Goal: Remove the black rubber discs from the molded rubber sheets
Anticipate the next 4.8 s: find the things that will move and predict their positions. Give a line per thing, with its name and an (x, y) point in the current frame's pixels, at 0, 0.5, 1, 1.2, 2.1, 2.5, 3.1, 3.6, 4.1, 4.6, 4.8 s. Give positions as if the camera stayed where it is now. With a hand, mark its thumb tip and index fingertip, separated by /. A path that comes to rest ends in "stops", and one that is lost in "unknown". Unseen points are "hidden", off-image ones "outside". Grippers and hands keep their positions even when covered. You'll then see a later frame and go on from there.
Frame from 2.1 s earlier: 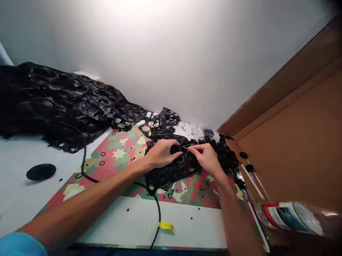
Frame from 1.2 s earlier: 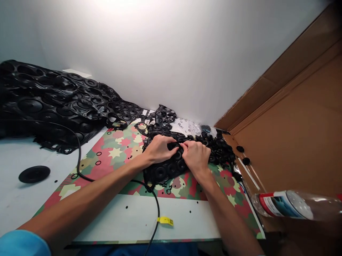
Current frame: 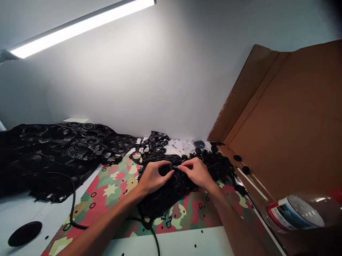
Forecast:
small molded black rubber sheet: (167, 189) (166, 190) (166, 193) (166, 192) (167, 187) (167, 185) (170, 183) (169, 178) (168, 182) (175, 176) (172, 179)
thin metal pick tool: (176, 166) (176, 167) hidden hidden hidden hidden hidden hidden (180, 166) (208, 152) (179, 168)
left hand: (173, 171)/(173, 164) (174, 171)/(174, 165) (173, 172)/(173, 171) (172, 170)/(172, 169) (170, 167)/(169, 168) (172, 169)/(169, 171) (155, 179)/(167, 181) (157, 157)/(149, 149) (175, 168)/(170, 159) (165, 172)/(166, 163) (165, 172)/(168, 161)
right hand: (179, 165)/(179, 169) (179, 166)/(178, 170) (178, 168)/(179, 170) (177, 166)/(179, 168) (179, 160)/(182, 162) (181, 159)/(184, 162) (181, 160)/(183, 162) (185, 158)/(188, 162) (181, 165)/(182, 170) (211, 152)/(211, 159) (181, 166)/(183, 172)

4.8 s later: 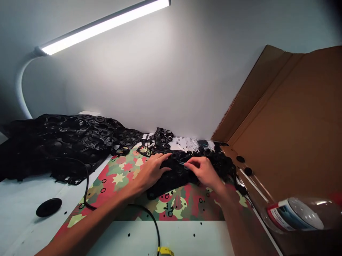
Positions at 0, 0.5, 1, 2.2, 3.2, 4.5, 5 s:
thin metal pick tool: (182, 164) (176, 166) (175, 162) (175, 163) hidden hidden hidden
left hand: (168, 166)/(171, 156) (167, 163)/(170, 157) (168, 161)/(172, 156) (173, 166)/(170, 167) (172, 165)/(167, 168) (164, 165)/(168, 165) (163, 160)/(167, 162)
right hand: (185, 162)/(186, 168) (178, 165)/(179, 168) (177, 161)/(178, 165) (176, 162)/(177, 166) (176, 158)/(178, 160) (182, 160)/(185, 164) (182, 161)/(183, 164)

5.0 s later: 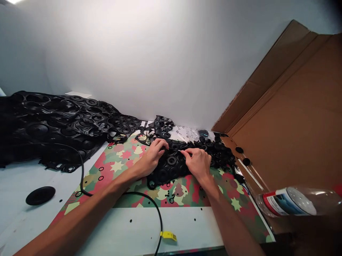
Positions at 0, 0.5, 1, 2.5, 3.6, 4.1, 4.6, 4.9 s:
small molded black rubber sheet: (171, 164) (168, 168) (167, 166) (169, 166) (163, 169) (162, 169) (162, 165) (161, 161)
thin metal pick tool: hidden (173, 154) (169, 158) (175, 150) (163, 161) (163, 159) (165, 151) (166, 149)
left hand: (163, 149)/(168, 151) (166, 158)/(170, 155) (169, 151)/(167, 149) (170, 138)/(163, 145) (156, 160)/(156, 151) (155, 160)/(155, 152) (154, 150)/(150, 143) (150, 146)/(147, 144)
right hand: (183, 150)/(184, 153) (177, 153)/(176, 155) (171, 156)/(174, 162) (176, 150)/(175, 156) (165, 160)/(166, 163) (166, 158)/(167, 163) (167, 151)/(169, 157) (168, 150)/(168, 157)

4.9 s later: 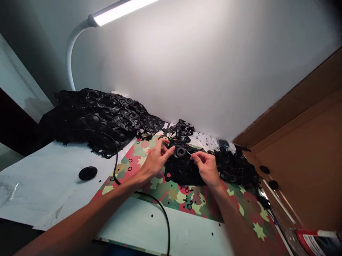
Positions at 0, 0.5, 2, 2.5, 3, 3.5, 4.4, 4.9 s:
small molded black rubber sheet: (183, 164) (184, 166) (183, 164) (182, 165) (181, 167) (182, 168) (183, 170) (180, 172)
thin metal pick tool: (189, 153) (188, 155) (185, 157) (185, 156) (185, 157) (186, 159) (188, 162) (184, 162)
left hand: (175, 147)/(171, 145) (181, 154)/(174, 140) (181, 156)/(176, 142) (179, 154)/(172, 138) (181, 156)/(177, 141) (183, 157)/(181, 142) (180, 154)/(179, 140) (182, 156)/(177, 140)
right hand: (191, 154)/(190, 161) (190, 156)/(189, 162) (188, 157)/(187, 160) (189, 156)/(188, 159) (188, 157)/(188, 160) (192, 157)/(192, 160) (191, 161)/(191, 165) (178, 162)/(186, 163)

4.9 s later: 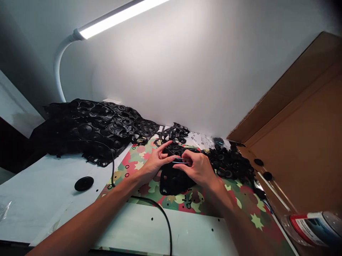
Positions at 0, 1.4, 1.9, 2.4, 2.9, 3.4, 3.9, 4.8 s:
small molded black rubber sheet: (176, 173) (182, 165) (181, 165) (177, 161) (173, 159) stops
thin metal pick tool: (180, 163) (239, 150) (206, 160) (206, 169) (202, 167) (201, 167) (200, 166) (196, 162)
left hand: (177, 157)/(172, 142) (175, 161)/(169, 140) (174, 157)/(168, 142) (158, 148)/(154, 140) (197, 171)/(197, 163) (197, 170)/(194, 163) (197, 170)/(195, 161) (196, 164)/(188, 155)
right hand: (173, 163)/(182, 164) (233, 149)/(249, 164) (206, 162)/(214, 173) (207, 168)/(213, 182) (203, 165)/(209, 180) (203, 166)/(209, 180) (203, 165)/(209, 178) (199, 162)/(200, 171)

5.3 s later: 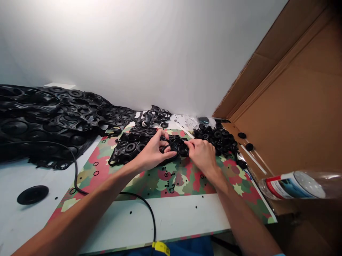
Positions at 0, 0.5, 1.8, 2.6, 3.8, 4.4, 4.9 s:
small molded black rubber sheet: (148, 148) (147, 147) (155, 154) (158, 156) (153, 151) (150, 151) (150, 152)
black rubber disc: hidden (166, 142) (115, 139) hidden hidden hidden hidden
left hand: (179, 152)/(168, 140) (170, 149)/(168, 131) (129, 137)/(112, 134) (184, 147)/(173, 136) (164, 161)/(173, 150) (164, 158)/(169, 146) (165, 157)/(169, 146)
right hand: (186, 141)/(188, 147) (183, 150)/(191, 160) (183, 148)/(186, 156) (188, 148)/(192, 161) (181, 153)/(190, 165) (180, 151)/(190, 161) (178, 151)/(190, 160)

